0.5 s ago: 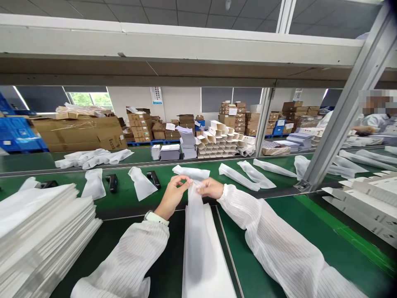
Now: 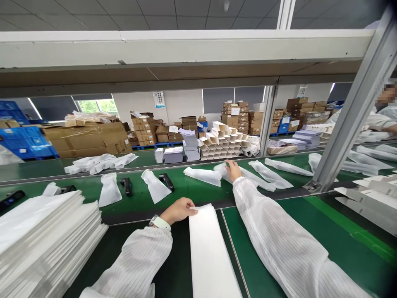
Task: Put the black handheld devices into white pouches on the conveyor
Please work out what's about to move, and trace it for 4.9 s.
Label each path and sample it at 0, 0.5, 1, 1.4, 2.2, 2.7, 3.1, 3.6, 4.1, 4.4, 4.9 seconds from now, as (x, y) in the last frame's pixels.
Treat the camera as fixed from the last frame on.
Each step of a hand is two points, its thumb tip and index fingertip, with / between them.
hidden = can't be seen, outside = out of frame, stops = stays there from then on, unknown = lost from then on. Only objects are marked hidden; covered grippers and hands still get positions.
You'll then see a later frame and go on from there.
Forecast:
black handheld device: (166, 181) (166, 181) (166, 181) (185, 176) (204, 195) hidden hidden hidden hidden hidden hidden
black handheld device: (127, 185) (127, 185) (127, 185) (127, 185) (127, 185) (127, 185) (127, 185) (127, 185) (127, 185) (127, 185) (200, 169)
white foam pouch: (225, 172) (240, 179) (240, 179) (240, 179) (240, 179) hidden hidden hidden hidden hidden hidden
white foam pouch: (210, 252) (209, 263) (201, 262) (203, 241) (206, 224) (216, 171) (230, 190) stops
white foam pouch: hidden hidden hidden hidden hidden (206, 256) (206, 256) (206, 256) (206, 256) (206, 256) (204, 248)
left hand: (199, 211)/(194, 212) (199, 205)/(197, 200) (200, 198)/(199, 205) (201, 203)/(199, 207) (196, 187)/(197, 189) (195, 199)/(199, 199) (195, 201)/(197, 201) (197, 198)/(198, 190) (204, 207)/(202, 207) (206, 215)/(201, 212) (205, 211)/(202, 213)
right hand: (226, 165)/(225, 161) (198, 205)/(199, 204) (203, 197)/(211, 205) (188, 182)/(188, 174) (203, 180)/(201, 181) (230, 147)/(227, 153) (212, 180)/(211, 178) (204, 210)/(202, 205) (205, 210)/(208, 211) (206, 195)/(205, 198) (209, 172)/(213, 161)

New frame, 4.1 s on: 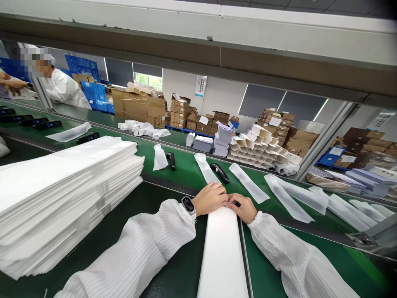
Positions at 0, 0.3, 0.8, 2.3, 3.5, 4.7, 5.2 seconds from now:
black handheld device: (220, 172) (220, 172) (244, 164) hidden hidden hidden hidden
white foam pouch: (222, 252) (222, 252) (224, 238) (279, 179) (319, 188) stops
white foam pouch: hidden hidden hidden (234, 226) (231, 237) (231, 200) (243, 168)
left hand: (228, 202)/(225, 201) (227, 209)/(222, 204) (227, 206)/(223, 206) (223, 199)/(213, 199) (228, 195)/(219, 198) (226, 178)/(223, 183) (222, 195)/(218, 198)
right hand: (226, 204)/(229, 207) (231, 191)/(229, 193) (239, 171)/(246, 162) (266, 174)/(264, 172) (227, 197)/(227, 200) (230, 179)/(226, 183) (245, 155)/(240, 160)

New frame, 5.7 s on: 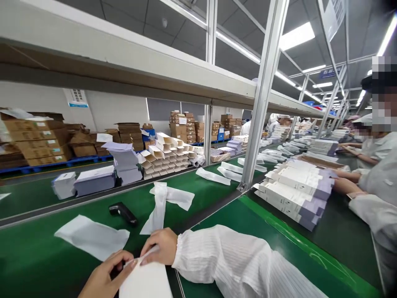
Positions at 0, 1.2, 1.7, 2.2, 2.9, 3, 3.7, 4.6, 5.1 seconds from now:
black handheld device: (100, 237) (100, 237) (100, 237) (100, 237) (100, 237) (100, 237) (100, 237) (133, 240) (141, 219)
white foam pouch: (146, 280) hidden hidden (145, 276) (137, 230) (134, 234) (188, 222) stops

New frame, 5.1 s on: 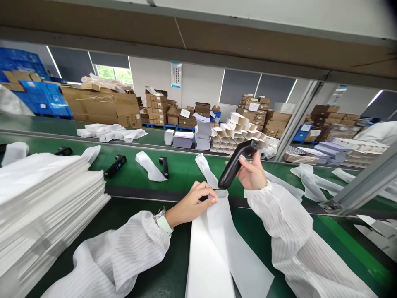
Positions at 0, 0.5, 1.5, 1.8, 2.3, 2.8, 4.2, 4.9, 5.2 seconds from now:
black handheld device: (164, 166) (164, 166) (164, 166) (164, 166) (205, 169) (215, 156) hidden hidden hidden
black handheld device: (115, 166) (115, 166) (115, 166) (115, 166) (115, 166) (115, 166) (115, 166) (115, 166) (214, 173)
white foam pouch: (234, 244) (222, 236) (265, 179) (265, 179) (265, 179) (265, 179) hidden hidden hidden
white foam pouch: hidden hidden (216, 243) (214, 239) (212, 236) (229, 238) (277, 176) stops
white foam pouch: hidden hidden hidden hidden hidden hidden (212, 233) (209, 240) (208, 240)
left hand: (219, 199)/(218, 205) (214, 175)/(215, 179) (205, 200)/(203, 201) (209, 196)/(208, 188) (206, 189)/(201, 196) (207, 190)/(204, 195) (206, 198)/(203, 201) stops
right hand: (241, 157)/(250, 146) (221, 194)/(216, 196) (206, 202)/(206, 198) (208, 200)/(210, 197) (206, 170)/(208, 166) (216, 159)/(222, 146) (246, 166)/(246, 160) (209, 205)/(213, 206) (213, 181)/(214, 176)

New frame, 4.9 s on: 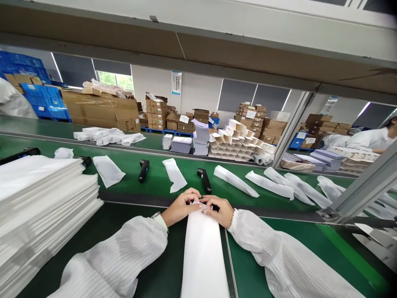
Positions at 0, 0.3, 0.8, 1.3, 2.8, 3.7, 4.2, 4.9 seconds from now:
black handheld device: (204, 180) (210, 180) (213, 175) (218, 247) hidden hidden hidden hidden
black handheld device: (143, 171) (143, 171) (143, 171) (143, 171) (143, 171) (209, 175) (220, 175) hidden
white foam pouch: (203, 251) (201, 252) (210, 251) (220, 231) (318, 186) stops
white foam pouch: hidden hidden hidden hidden (203, 254) (205, 247) (221, 263) (225, 196)
left hand: (203, 205)/(199, 209) (204, 204)/(198, 210) (204, 201)/(201, 204) (199, 186)/(200, 184) (203, 205)/(197, 210) (202, 202)/(202, 206) (205, 201)/(203, 205) (197, 186)/(198, 180)
right hand: (205, 213)/(209, 214) (209, 188)/(210, 183) (208, 175)/(218, 163) (212, 179)/(208, 185) (205, 208)/(212, 210) (207, 171)/(212, 164) (220, 164)/(226, 161) (226, 165)/(219, 171)

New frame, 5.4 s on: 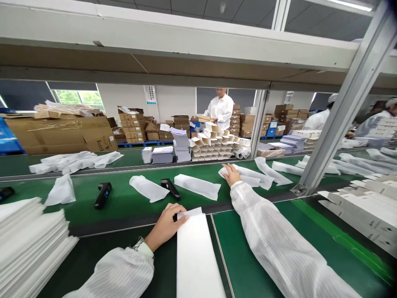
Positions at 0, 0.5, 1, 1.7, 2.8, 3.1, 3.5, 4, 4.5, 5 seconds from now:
black handheld device: (171, 188) (171, 188) (171, 188) (193, 178) hidden hidden hidden hidden hidden hidden
black handheld device: (103, 195) (103, 195) (103, 195) (103, 195) (103, 195) (103, 195) (103, 195) (103, 195) (186, 177) (196, 188)
white foam pouch: (241, 177) (276, 173) (276, 173) (276, 173) (276, 173) (276, 173) (276, 173) hidden hidden hidden
white foam pouch: (197, 252) (202, 255) (196, 244) (210, 247) (218, 171) (226, 180) stops
white foam pouch: hidden hidden hidden hidden (196, 254) (193, 249) (197, 254) (188, 252) (195, 250) (200, 245)
left hand: (188, 215)/(187, 219) (187, 211)/(188, 207) (190, 209)/(182, 217) (189, 207)/(187, 211) (189, 217)/(188, 220) (185, 209)/(184, 214) (186, 209)/(185, 204) (183, 207)/(179, 213) (186, 207)/(183, 212) (183, 194)/(182, 198)
right hand: (221, 172)/(219, 171) (189, 210)/(187, 212) (191, 185)/(191, 184) (192, 169)/(196, 164) (219, 164)/(216, 163) (194, 190)/(191, 188) (191, 208)/(187, 208) (185, 195)/(186, 196) (186, 178)/(193, 165) (197, 173)/(199, 167)

